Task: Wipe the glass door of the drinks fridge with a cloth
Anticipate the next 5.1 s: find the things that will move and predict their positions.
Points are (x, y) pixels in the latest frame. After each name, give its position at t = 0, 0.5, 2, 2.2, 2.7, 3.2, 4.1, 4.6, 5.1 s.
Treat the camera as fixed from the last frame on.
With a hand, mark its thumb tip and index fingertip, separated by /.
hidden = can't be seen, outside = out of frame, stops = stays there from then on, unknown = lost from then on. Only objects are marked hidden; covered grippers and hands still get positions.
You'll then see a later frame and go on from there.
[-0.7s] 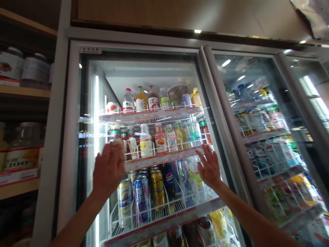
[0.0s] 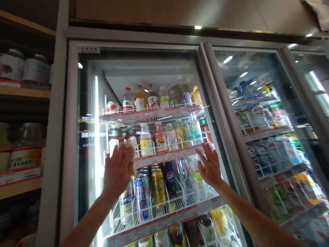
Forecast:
small crumpled white cloth: (129, 149) (133, 145) (151, 142) (131, 132) (147, 133) (164, 140) (151, 132) (170, 145) (149, 131)
left hand: (137, 164)/(137, 150) (139, 162)/(137, 148) (149, 153)/(153, 141) (141, 145)/(143, 133) (151, 146)/(154, 134) (160, 150)/(170, 142) (152, 144)/(156, 132) (166, 155)/(176, 147) (156, 145)/(160, 132)

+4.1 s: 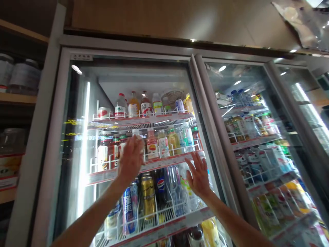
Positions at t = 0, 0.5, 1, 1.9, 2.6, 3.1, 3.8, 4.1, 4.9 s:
small crumpled white cloth: (139, 140) (159, 154) (138, 139) (126, 150) (119, 146) (141, 155) (194, 136) (161, 155) (187, 150)
left hand: (140, 153)/(144, 140) (154, 164)/(165, 156) (145, 154)/(148, 140) (133, 166)/(137, 152) (132, 163)/(134, 150) (132, 183)/(120, 166) (131, 185)/(119, 171) stops
right hand: (189, 170)/(185, 158) (189, 170)/(185, 159) (177, 166)/(173, 154) (178, 169)/(172, 158) (178, 172)/(171, 160) (135, 167)/(136, 153) (182, 149)/(181, 136) (168, 162)/(161, 152) (178, 163)/(177, 150)

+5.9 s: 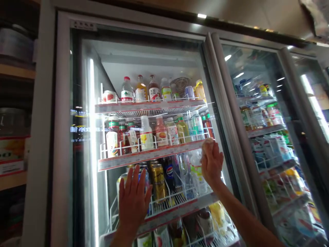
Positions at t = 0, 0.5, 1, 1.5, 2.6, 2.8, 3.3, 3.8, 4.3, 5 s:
small crumpled white cloth: (208, 144) (179, 166) (200, 149) (146, 161) (90, 221) (126, 146) (164, 165) (200, 127) (187, 143) (193, 144)
left hand: (150, 184)/(146, 170) (149, 183)/(146, 170) (150, 184)/(146, 171) (121, 191)/(116, 177) outside/(49, 226) (74, 232)/(65, 211) (132, 184)/(127, 169) unknown
right hand: (199, 161)/(198, 146) (190, 172)/(183, 160) (191, 167)/(190, 152) (160, 165)/(148, 155) (113, 208)/(84, 214) (134, 173)/(120, 162) (174, 169)/(162, 162) (196, 144)/(194, 131) (193, 149)/(185, 140) (195, 154)/(189, 143)

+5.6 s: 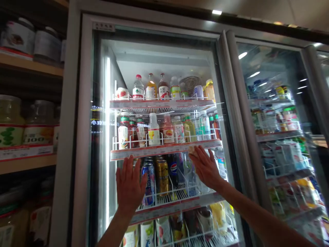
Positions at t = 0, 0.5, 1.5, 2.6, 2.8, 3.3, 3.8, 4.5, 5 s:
small crumpled white cloth: (193, 150) (216, 135) (218, 141) (187, 158) (212, 134) (177, 146) (177, 137) (167, 120) (167, 124)
left hand: (145, 173)/(140, 160) (145, 173)/(140, 161) (162, 172)/(162, 158) (161, 173)/(161, 159) (163, 174)/(162, 161) (164, 174)/(162, 162) (182, 162)/(179, 147) (170, 132)/(171, 120) (168, 137)/(170, 125)
right hand: (200, 155)/(193, 146) (210, 152)/(209, 139) (215, 158)/(218, 145) (197, 162)/(188, 153) (208, 151)/(207, 138) (185, 153)/(175, 144) (185, 158)/(184, 139) (206, 143)/(205, 130) (206, 143)/(204, 131)

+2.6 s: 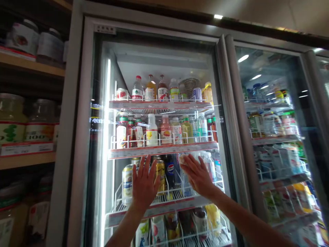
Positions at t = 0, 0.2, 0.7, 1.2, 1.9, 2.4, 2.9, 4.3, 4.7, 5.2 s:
small crumpled white cloth: (182, 159) (208, 136) (173, 147) (173, 139) (164, 121) (164, 125) (171, 136) (145, 114) (133, 112) (175, 129)
left hand: (157, 174)/(157, 160) (159, 174)/(158, 161) (159, 175)/(157, 163) (177, 163)/(174, 149) (167, 133)/(168, 122) (164, 138)/(167, 126) (165, 147)/(172, 136) (149, 128)/(157, 117) (148, 130)/(153, 117) (162, 136)/(172, 127)
right hand: (192, 164)/(184, 154) (204, 153)/(203, 140) (181, 155)/(171, 145) (180, 160)/(179, 141) (202, 146)/(201, 133) (201, 145)/(200, 133) stops

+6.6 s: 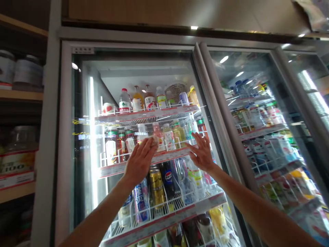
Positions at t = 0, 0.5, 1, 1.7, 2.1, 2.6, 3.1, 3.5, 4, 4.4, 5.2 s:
small crumpled white cloth: (154, 141) (132, 133) (145, 122) (144, 126) (130, 130) (131, 135) (152, 157) (131, 148) (136, 156) (154, 150) (185, 124)
left hand: (142, 151)/(150, 140) (137, 147)/(140, 134) (153, 135)/(154, 124) (150, 138)/(152, 126) (137, 143)/(139, 131) (134, 152)/(137, 138) (141, 167)/(153, 157) (135, 166)/(141, 152) (130, 171)/(137, 157) (149, 163)/(151, 148) (137, 183)/(127, 170)
right hand: (189, 152)/(184, 145) (194, 148)/(190, 141) (199, 139)/(195, 132) (199, 140)/(195, 137) (199, 141)/(195, 138) (198, 145)/(195, 139) (199, 150)/(196, 141) (200, 151)/(196, 142) (200, 152)/(196, 143) (180, 165)/(174, 154) (185, 136)/(184, 125)

